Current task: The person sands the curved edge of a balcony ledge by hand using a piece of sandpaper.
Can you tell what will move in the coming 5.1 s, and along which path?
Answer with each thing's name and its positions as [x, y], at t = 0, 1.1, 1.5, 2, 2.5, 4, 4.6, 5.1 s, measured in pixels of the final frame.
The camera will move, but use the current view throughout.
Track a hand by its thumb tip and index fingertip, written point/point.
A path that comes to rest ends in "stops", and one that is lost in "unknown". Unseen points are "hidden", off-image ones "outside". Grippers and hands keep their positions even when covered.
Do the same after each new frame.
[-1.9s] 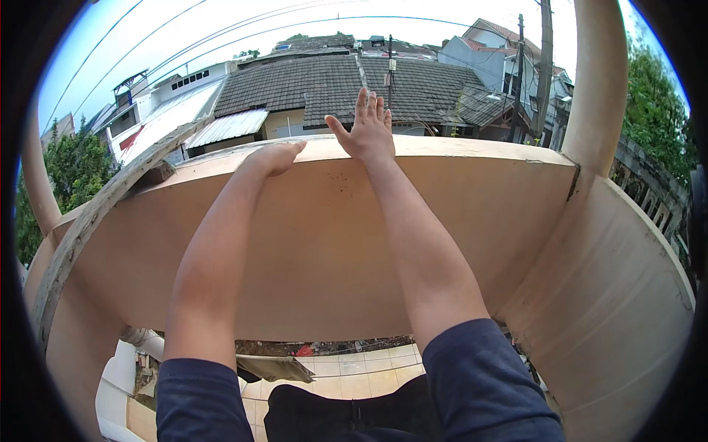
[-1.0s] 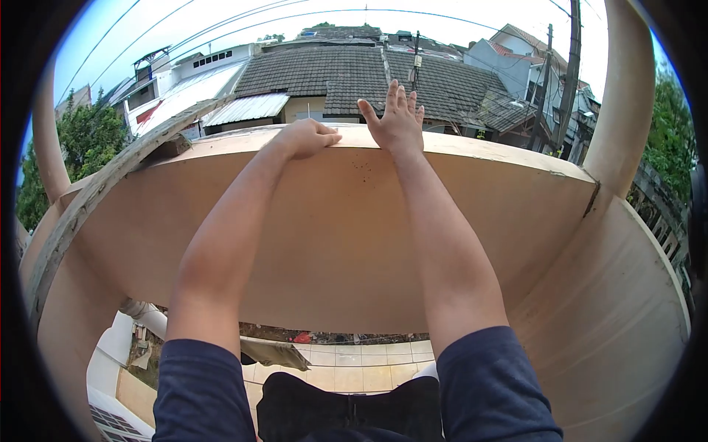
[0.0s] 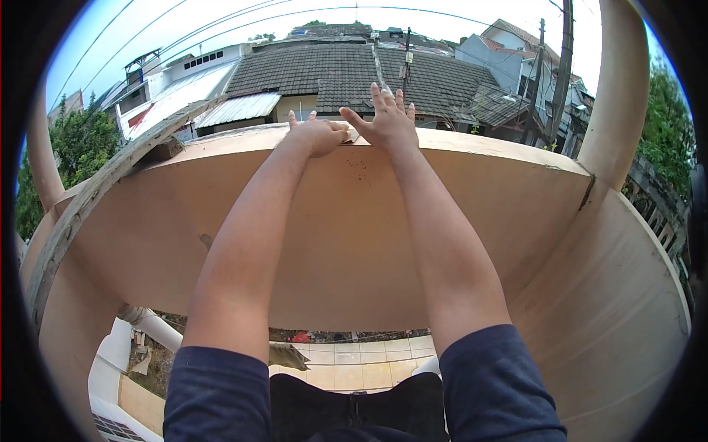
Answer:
small piece of sandpaper: [350, 136] [338, 138] [358, 133] [368, 137] hidden [382, 133] [371, 134] [362, 135]
left hand: [345, 135]/[343, 132] [324, 112]/[328, 107] [342, 114]/[332, 118] [341, 114]/[332, 119] [343, 112]/[334, 119] [343, 114]/[333, 120] [349, 111]/[331, 111] [352, 111]/[332, 127]
right hand: [341, 110]/[379, 82] [336, 147]/[335, 137] [356, 147]/[370, 135] [344, 143]/[362, 135] [372, 132]/[388, 143] [381, 130]/[392, 137] [378, 134]/[409, 146] [350, 153]/[377, 136]

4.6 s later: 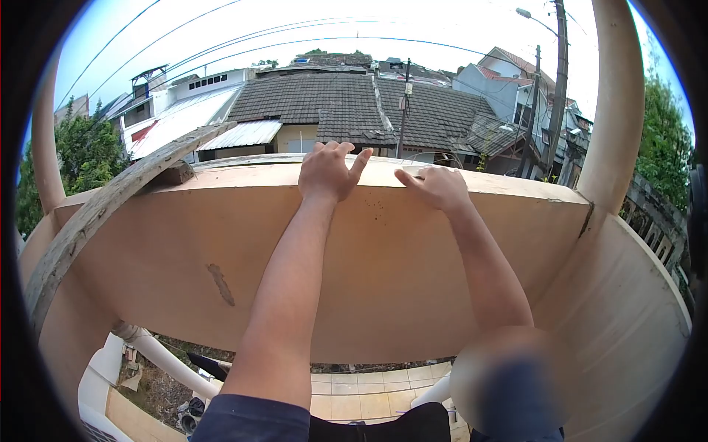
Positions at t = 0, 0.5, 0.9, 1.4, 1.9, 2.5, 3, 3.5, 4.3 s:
left hand: [369, 151]/[348, 149] [372, 152]/[349, 165] [368, 154]/[347, 164] [368, 154]/[345, 170] [369, 153]/[346, 171] [369, 153]/[347, 167] stops
right hand: [395, 175]/[422, 185] [370, 193]/[392, 175] [382, 181]/[393, 179] [383, 168]/[386, 184] [380, 176]/[401, 184] [366, 184]/[397, 183] [372, 177]/[380, 178] [392, 164]/[410, 169] [393, 174]/[412, 180]

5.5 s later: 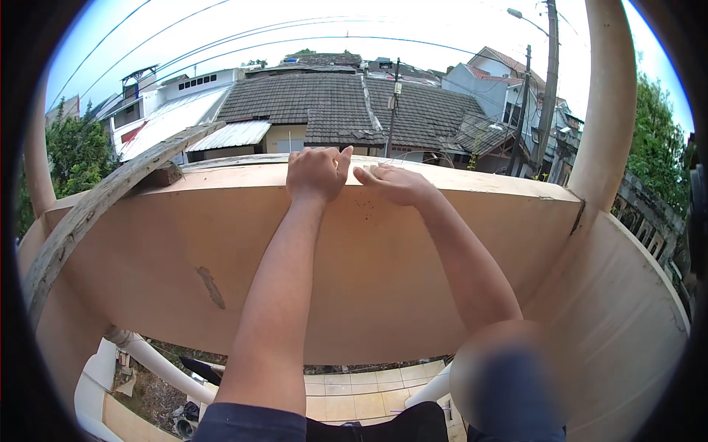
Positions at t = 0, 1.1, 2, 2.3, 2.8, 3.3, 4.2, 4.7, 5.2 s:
left hand: [347, 149]/[334, 165] [346, 149]/[333, 167] [347, 153]/[333, 167] [348, 153]/[334, 166] [347, 155]/[335, 150] [346, 152]/[330, 126] [346, 153]/[331, 133] [347, 154]/[332, 142] [347, 154]/[333, 155]
right hand: [354, 174]/[371, 170] [367, 180]/[388, 178] [376, 191]/[391, 172] [362, 206]/[378, 174] [365, 177]/[392, 172] [374, 187]/[394, 172] [375, 173]/[385, 175] [360, 167]/[370, 171] [366, 156]/[382, 178]

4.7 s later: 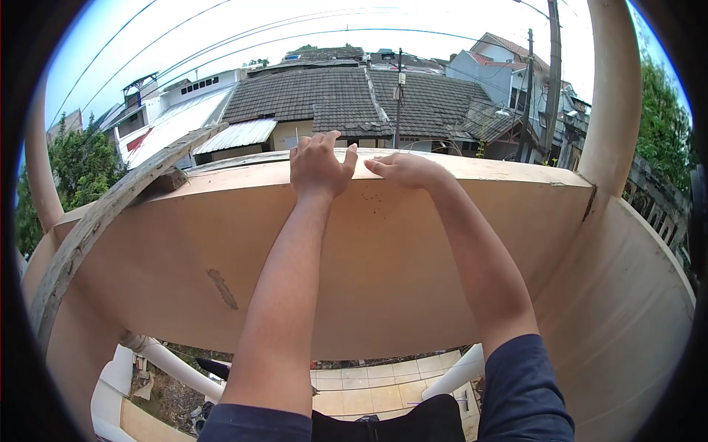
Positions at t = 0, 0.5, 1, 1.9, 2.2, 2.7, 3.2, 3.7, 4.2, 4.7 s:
left hand: [351, 148]/[335, 137] [351, 148]/[336, 149] [355, 152]/[344, 156] [370, 165]/[369, 159] [392, 184]/[390, 151] [385, 204]/[362, 167] [362, 173]/[329, 171] [369, 160]/[363, 168] [361, 166]/[360, 158] [347, 161]/[338, 145]
right hand: [365, 161]/[376, 164] [370, 149]/[388, 170] [370, 135]/[370, 136] [373, 165]/[379, 140] [377, 157]/[383, 134] [371, 151]/[385, 140] [360, 150]/[386, 136] [363, 159]/[380, 144] [365, 165]/[378, 145] [362, 169]/[364, 167]

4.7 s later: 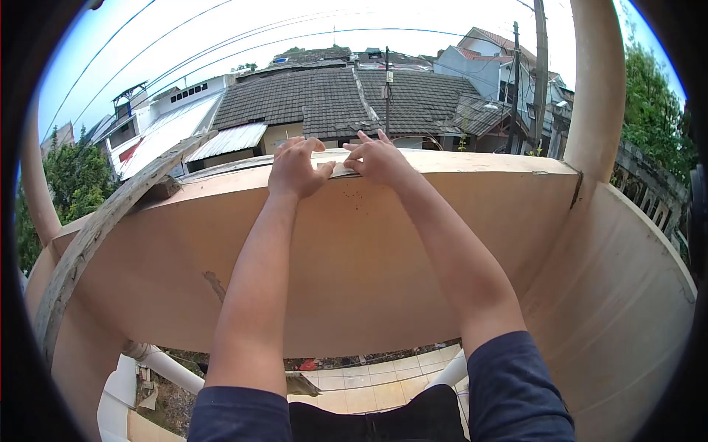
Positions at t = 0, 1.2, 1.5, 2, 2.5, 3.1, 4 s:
small piece of sandpaper: [343, 170] [364, 165] [387, 159] [370, 167] [357, 162] hidden hidden
left hand: [328, 162]/[319, 147] [321, 148]/[315, 158] [323, 147]/[316, 160] [326, 142]/[313, 164] [317, 145]/[311, 162] [316, 144]/[312, 163] [324, 141]/[318, 148]
right hand: [343, 168]/[346, 166] [332, 185]/[365, 163] [350, 167]/[382, 162] [343, 185]/[365, 165] [338, 178]/[358, 158] [339, 160]/[373, 157] [338, 160]/[356, 162]

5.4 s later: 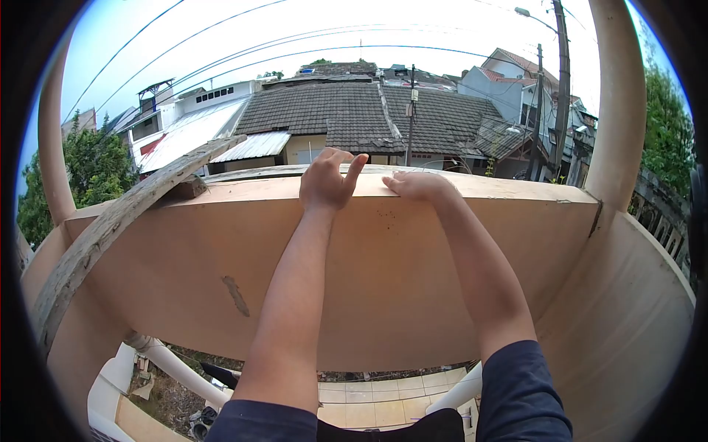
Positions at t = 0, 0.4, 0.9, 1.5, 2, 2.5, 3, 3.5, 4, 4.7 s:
small piece of sandpaper: hidden hidden [374, 176] [370, 186] [373, 186] [385, 186] [375, 182] [371, 186] [368, 185] [374, 180]
left hand: [365, 156]/[349, 160] [367, 158]/[349, 165] [362, 164]/[346, 174] [368, 164]/[339, 149] [365, 171]/[336, 146] [367, 168]/[338, 151] [366, 164]/[340, 152] [371, 162]/[337, 149] [372, 162]/[335, 144] [370, 156]/[326, 136]
right hand: [381, 180]/[390, 179] [379, 176]/[395, 180] [366, 184]/[383, 157] [373, 186]/[378, 190] [378, 183]/[380, 180] [380, 175]/[378, 183] [373, 182]/[375, 179] [371, 187]/[377, 185] [367, 182]/[363, 182] [378, 177]/[388, 176]

